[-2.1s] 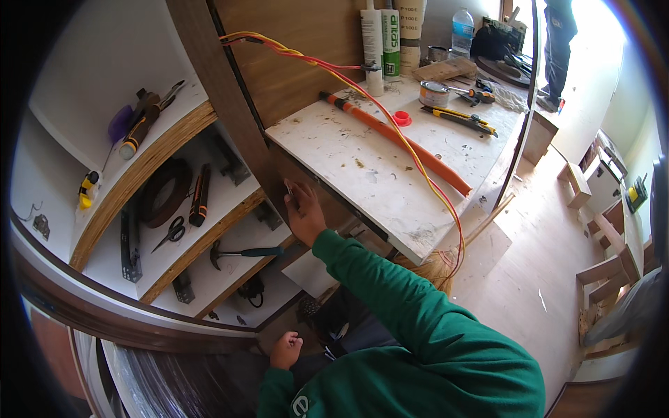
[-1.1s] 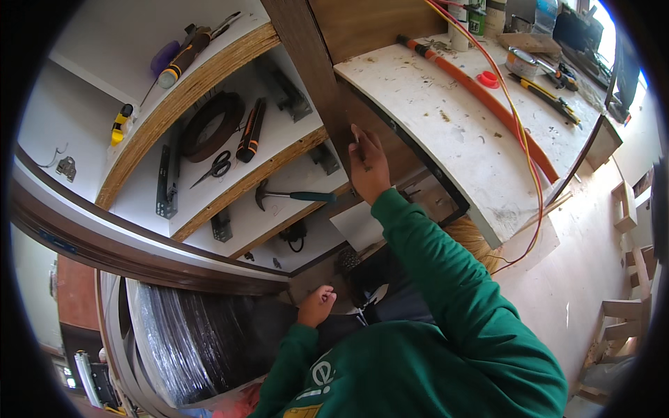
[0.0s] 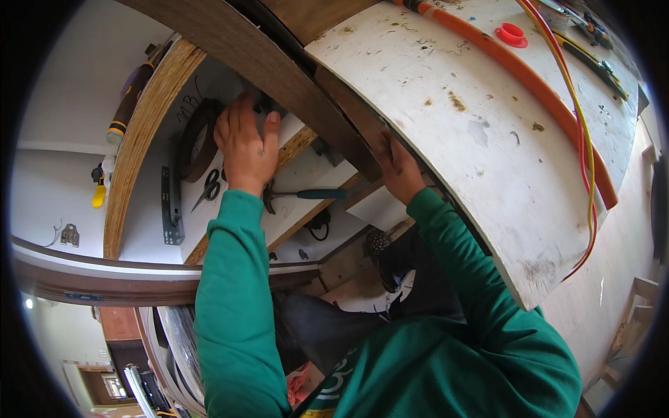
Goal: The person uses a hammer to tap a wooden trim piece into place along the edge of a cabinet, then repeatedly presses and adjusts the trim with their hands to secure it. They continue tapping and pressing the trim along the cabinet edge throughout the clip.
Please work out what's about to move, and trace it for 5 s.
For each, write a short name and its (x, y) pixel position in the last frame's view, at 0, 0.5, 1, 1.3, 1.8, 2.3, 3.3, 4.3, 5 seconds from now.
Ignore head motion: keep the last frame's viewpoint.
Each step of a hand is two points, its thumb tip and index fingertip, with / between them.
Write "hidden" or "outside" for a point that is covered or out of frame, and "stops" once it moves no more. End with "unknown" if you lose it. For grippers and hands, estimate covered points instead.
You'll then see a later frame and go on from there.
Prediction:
flat metal chisel blade: (385, 142) (370, 149) (360, 138) (359, 137) (357, 135) (357, 136) hidden hidden hidden
right hand: (377, 148)/(377, 133) (372, 155)/(371, 144) (368, 145)/(363, 137) (366, 144)/(361, 135) (362, 145)/(359, 134) (362, 146)/(360, 133) (363, 143)/(359, 129) (360, 138)/(355, 124) (358, 134)/(354, 121)

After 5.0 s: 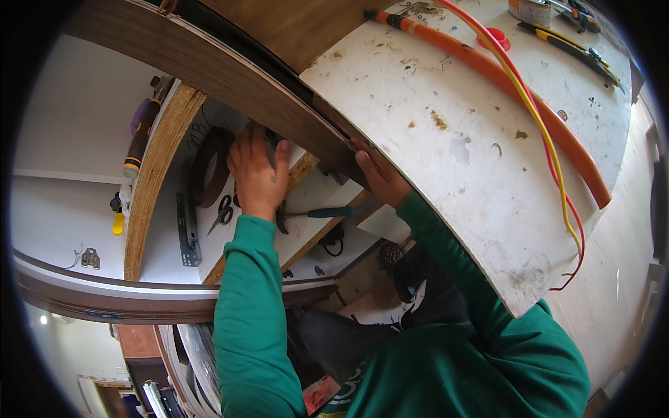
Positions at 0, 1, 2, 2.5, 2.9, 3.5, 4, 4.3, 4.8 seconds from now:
left hand: (284, 145)/(261, 123) (284, 145)/(261, 124) (285, 145)/(261, 123) (284, 144)/(261, 124) (284, 144)/(262, 124) (301, 136)/(281, 127) (316, 116)/(287, 104) (299, 133)/(278, 125) (273, 140)/(252, 123)
right hand: (359, 154)/(354, 140) (361, 157)/(356, 144) (358, 150)/(354, 134) (349, 140)/(343, 128) (365, 147)/(368, 132) (368, 121)/(362, 109) (371, 92)/(375, 84) (371, 98)/(378, 85) (378, 249)/(381, 256)

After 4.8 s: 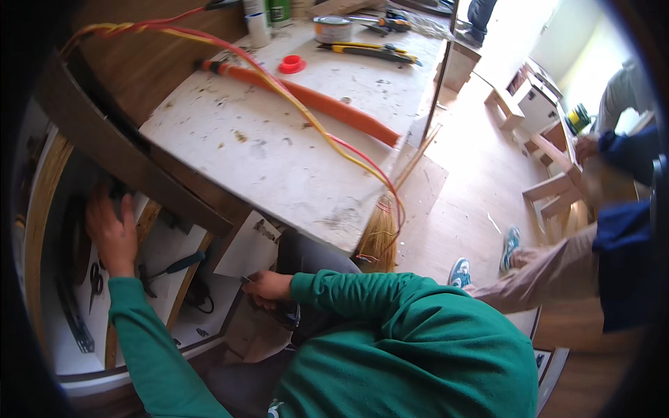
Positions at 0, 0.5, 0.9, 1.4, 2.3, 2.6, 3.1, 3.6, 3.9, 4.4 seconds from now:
flat metal chisel blade: (251, 282) (260, 284) (262, 284) (262, 283) (267, 297) stops
right hand: (241, 285)/(247, 292) (258, 290)/(256, 290) (257, 291)/(257, 295) (260, 291)/(254, 290) (255, 286)/(260, 297) (257, 292)/(259, 296) (262, 295)/(256, 294) (263, 302)/(263, 298) (264, 309)/(268, 305) (266, 306)/(268, 304)

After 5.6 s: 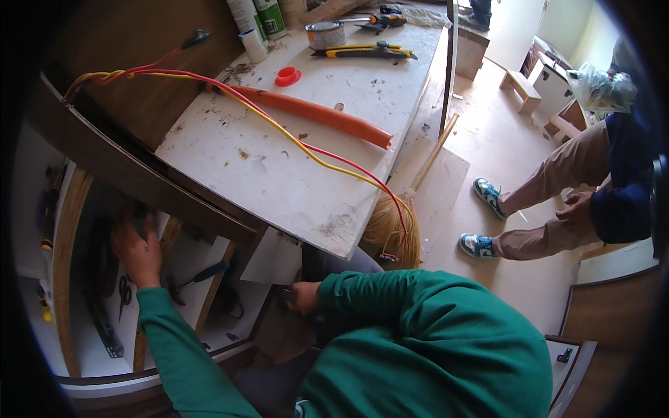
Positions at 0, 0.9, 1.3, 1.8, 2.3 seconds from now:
flat metal chisel blade: (287, 297) (285, 297) (322, 291) (438, 272) (424, 268)
right hand: (291, 311)/(297, 311) (289, 308)/(293, 308) (317, 302)/(318, 304) (427, 260)/(426, 263) (424, 259)/(426, 257)

